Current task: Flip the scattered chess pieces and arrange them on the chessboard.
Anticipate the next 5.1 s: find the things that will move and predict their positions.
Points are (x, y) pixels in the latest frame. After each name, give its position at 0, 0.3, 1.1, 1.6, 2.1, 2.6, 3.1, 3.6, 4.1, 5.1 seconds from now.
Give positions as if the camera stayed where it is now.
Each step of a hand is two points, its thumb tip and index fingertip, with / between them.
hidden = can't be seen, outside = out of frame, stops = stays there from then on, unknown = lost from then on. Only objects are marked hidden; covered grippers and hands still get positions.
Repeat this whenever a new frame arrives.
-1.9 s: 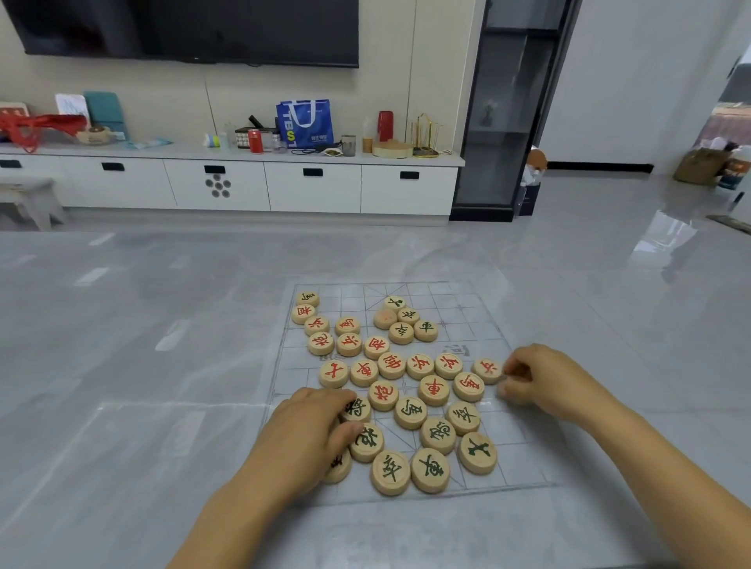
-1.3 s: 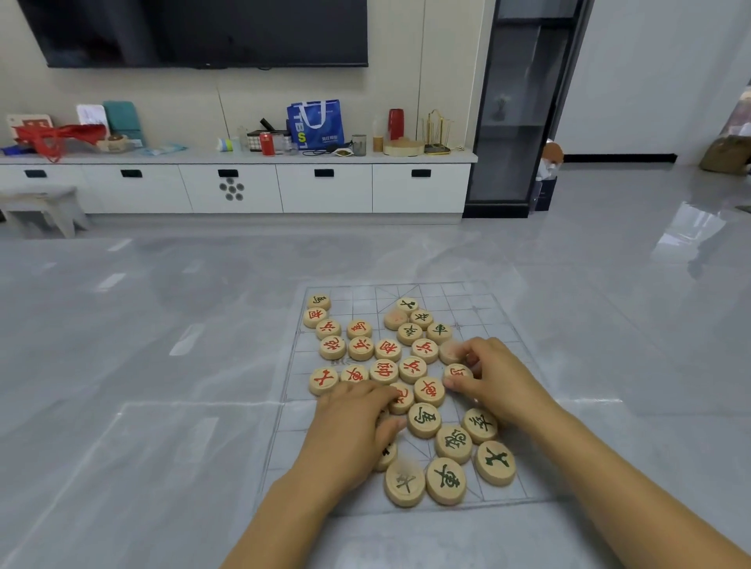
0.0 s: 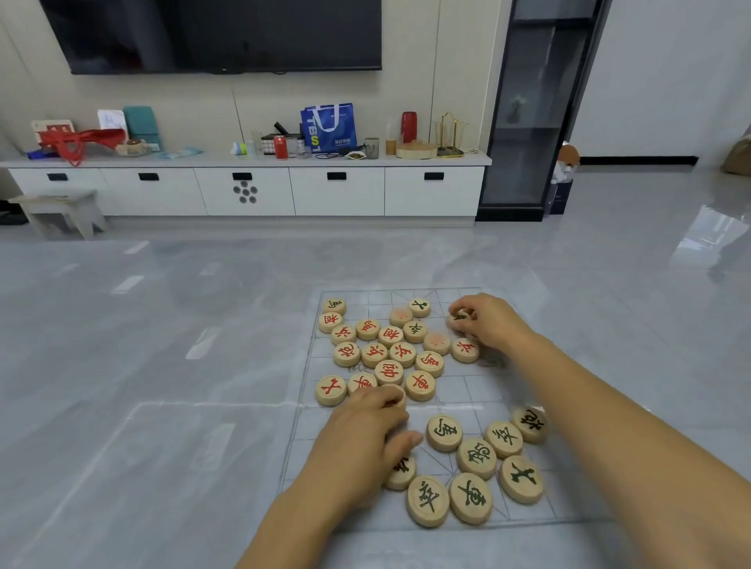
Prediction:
black advisor chess piece: (420, 307) (420, 307) (420, 307) (417, 306) (471, 311) (476, 408) (483, 418) stops
black soldier chess piece: (414, 331) (414, 331) (414, 331) (414, 331) (414, 331) (414, 331) (414, 331) (422, 324) (355, 397) (365, 410)
left hand: (423, 419)/(416, 405) (378, 399)/(374, 381) (398, 410)/(407, 387) (382, 401)/(394, 389) (381, 406)/(387, 384) (359, 401)/(363, 387) (362, 303)/(367, 291) (418, 343)/(423, 324) (356, 412)/(363, 370) (327, 306)/(344, 307)
right hand: (452, 321)/(450, 311) (515, 358)/(529, 351) (437, 388)/(424, 383) (427, 306)/(405, 291) (462, 317)/(465, 302) (470, 384)/(456, 383) (503, 385)/(484, 378) (495, 393)/(479, 374) (482, 395)/(471, 373) (478, 380)/(463, 365)

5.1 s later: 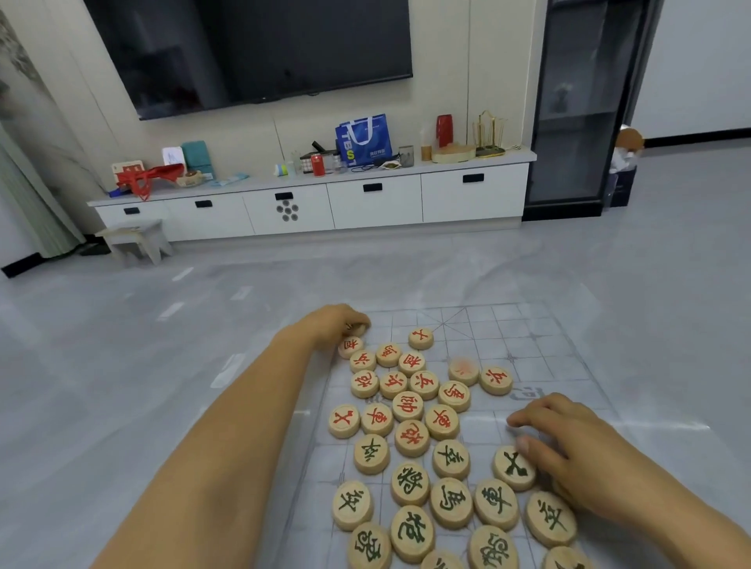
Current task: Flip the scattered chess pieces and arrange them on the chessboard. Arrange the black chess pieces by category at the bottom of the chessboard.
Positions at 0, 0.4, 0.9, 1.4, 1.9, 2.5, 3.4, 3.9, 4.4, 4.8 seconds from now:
black general chess piece: (410, 482) (410, 482) (410, 482) (416, 469) (426, 393) (423, 388) (423, 388) (422, 385) (424, 417) outside
black advisor chess piece: (514, 467) (514, 467) (514, 467) (518, 466) (490, 382) (495, 375) stops
black advisor chess piece: (567, 561) (567, 561) (567, 561) outside (512, 461) (525, 445) stops
black elephant chess piece: (493, 550) (493, 550) (493, 550) (491, 541) (484, 439) stops
black horse chess piece: (354, 327) (298, 434) (345, 462) (344, 464) (360, 389) (359, 381) stops
black soldier chess piece: (372, 453) (372, 453) (372, 453) (380, 454) (386, 421) (391, 390) stops
bunch of round wooden chess pieces: (428, 443) (428, 443) (428, 443) (435, 450) (428, 386) (427, 379) stops
left hand: (349, 330)/(367, 330) (309, 438)/(313, 432) (348, 480)/(343, 434) outside/(425, 436) (467, 481)/(413, 367) (386, 478)/(355, 401) (384, 432)/(371, 391) (431, 386)/(415, 359) (450, 418)/(423, 391) outside/(471, 526)
right hand: (508, 421)/(491, 401) (520, 436)/(502, 414) (535, 432)/(520, 396) outside/(488, 472) (476, 488)/(460, 381) (535, 447)/(544, 390) (487, 428)/(477, 392) (459, 445)/(443, 405) (494, 437)/(479, 403) (503, 564)/(479, 531)

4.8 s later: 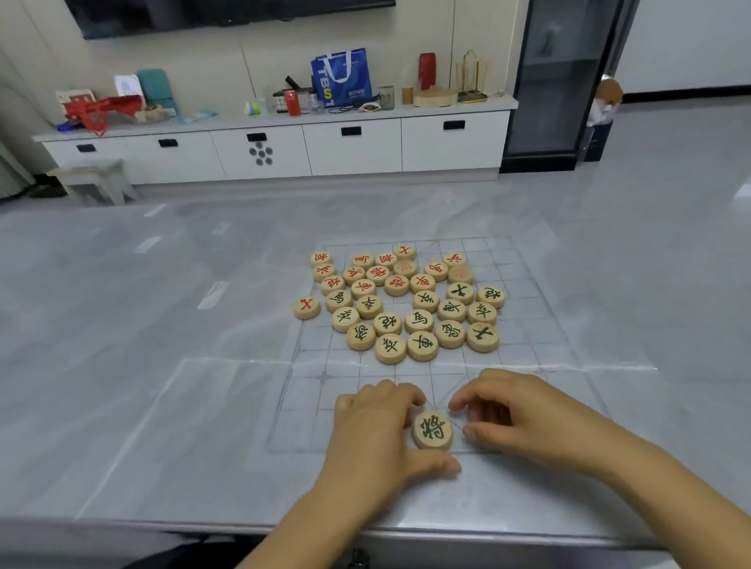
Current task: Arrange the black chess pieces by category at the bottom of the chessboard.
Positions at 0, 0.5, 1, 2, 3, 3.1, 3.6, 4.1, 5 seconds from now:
black general chess piece: (432, 429) (434, 436) (439, 452) (437, 442) stops
black advisor chess piece: (461, 292) (461, 292) (461, 292) (461, 292) (477, 308) (480, 303) (490, 341) (487, 354) (498, 403)
black advisor chess piece: (482, 336) (482, 336) (482, 336) (482, 336) (482, 336) (482, 336) (477, 345) (450, 379) (450, 379)
left hand: (474, 468)/(432, 399) (420, 441)/(411, 404) (428, 453)/(418, 430) (338, 329)/(330, 315) (341, 309)/(330, 290) (342, 309)/(331, 289) (356, 315)/(350, 293) (414, 367)/(415, 350) (356, 450)/(363, 383)
right hand: (455, 421)/(438, 401) (449, 444)/(440, 414) (444, 468)/(425, 417) (507, 296)/(507, 273) (468, 305)/(459, 282) (469, 300)/(465, 275) (469, 344)/(469, 318) (462, 375)/(459, 341) (495, 425)/(467, 383)

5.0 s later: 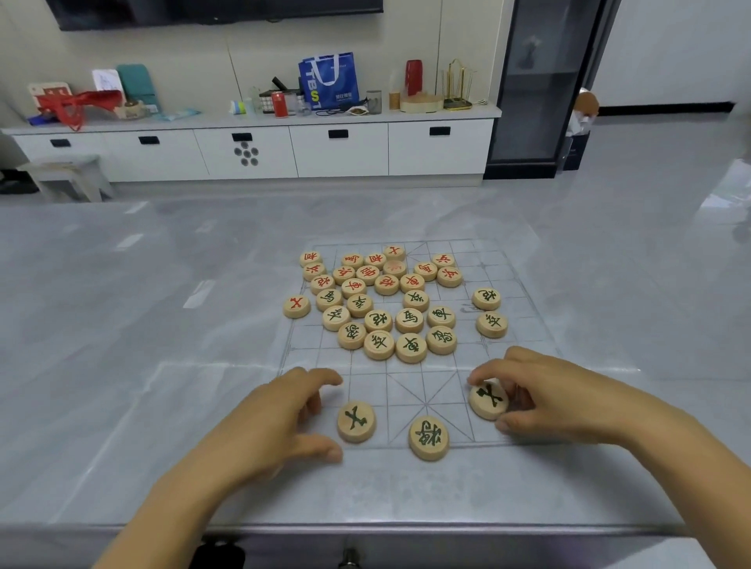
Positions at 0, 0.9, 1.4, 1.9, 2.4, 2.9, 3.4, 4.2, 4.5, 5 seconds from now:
black advisor chess piece: (488, 399) (490, 426) (481, 435) stops
black advisor chess piece: (356, 420) (368, 434) (380, 435) stops
left hand: (349, 447)/(355, 380) (380, 451)/(383, 408) (396, 450)/(391, 402) (398, 449)/(394, 401) (397, 449)/(395, 400) (399, 457)/(397, 393) (451, 450)/(446, 395) (391, 462)/(392, 389) (394, 448)/(383, 380) (399, 458)/(399, 386)
right hand: (485, 420)/(457, 380) (483, 453)/(478, 413) (467, 458)/(469, 421) (471, 460)/(460, 421) (471, 458)/(454, 418) (471, 463)/(452, 413) (467, 459)/(456, 416) (468, 461)/(459, 419) (468, 407)/(468, 361) (463, 459)/(461, 405)

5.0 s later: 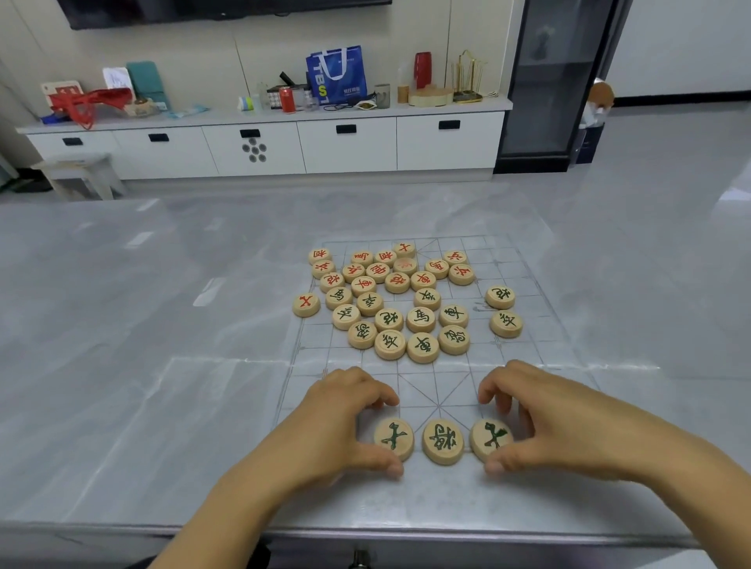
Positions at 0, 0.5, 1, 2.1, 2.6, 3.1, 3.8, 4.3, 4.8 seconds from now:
black elephant chess piece: (361, 334) (361, 334) (361, 334) (361, 334) (361, 334) (361, 334) (357, 346) (354, 374) (340, 423)
black elephant chess piece: (454, 339) (454, 339) (454, 339) (454, 339) (454, 339) (454, 339) (454, 339) (454, 340) (524, 394)
left hand: (411, 462)/(411, 387) (416, 465)/(411, 388) (320, 326)/(319, 308) (344, 325)/(345, 296) (336, 331)/(339, 307) (339, 332)/(359, 306) (364, 351)/(366, 320) (370, 388)/(362, 340) (364, 448)/(337, 411)
right hand: (478, 465)/(476, 408) (474, 447)/(470, 400) (507, 314)/(505, 299) (495, 312)/(493, 294) (489, 315)/(488, 296) (487, 319)/(487, 295) (557, 282)/(532, 266) (441, 343)/(434, 308) (523, 419)/(486, 388)

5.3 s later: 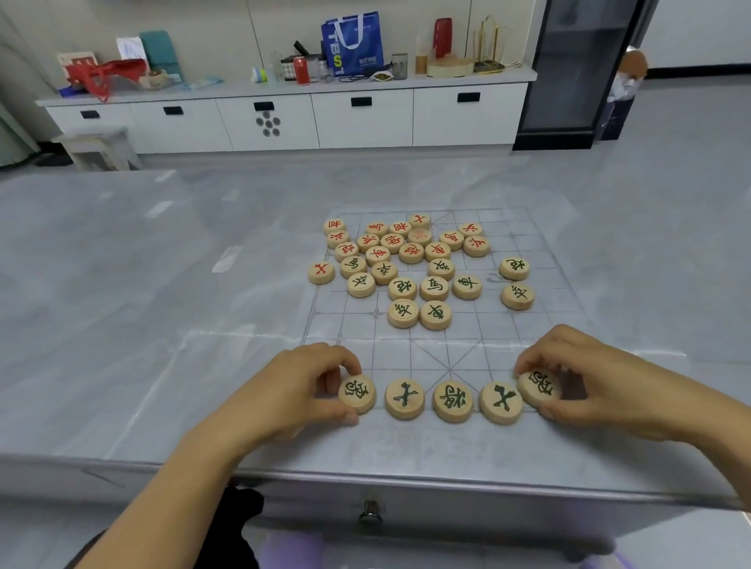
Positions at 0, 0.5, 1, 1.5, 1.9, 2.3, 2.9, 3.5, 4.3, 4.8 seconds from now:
black elephant chess piece: (540, 386) (538, 387) (540, 388) (542, 394) (567, 376) (546, 404) stops
left hand: (363, 415)/(366, 377) (372, 416)/(379, 379) (376, 423)/(360, 365) (352, 415)/(359, 362) (356, 414)/(357, 378) (358, 422)/(357, 373) (362, 415)/(363, 378) (366, 416)/(372, 376) (376, 396)/(365, 363) (347, 301)/(338, 279)
right hand: (527, 408)/(512, 376) (523, 407)/(528, 375) (526, 431)/(525, 370) (539, 423)/(528, 371) (548, 397)/(570, 369) (532, 437)/(544, 382) (533, 429)/(539, 391) (532, 428)/(536, 391) (536, 366)/(545, 351) (542, 281)/(541, 274)

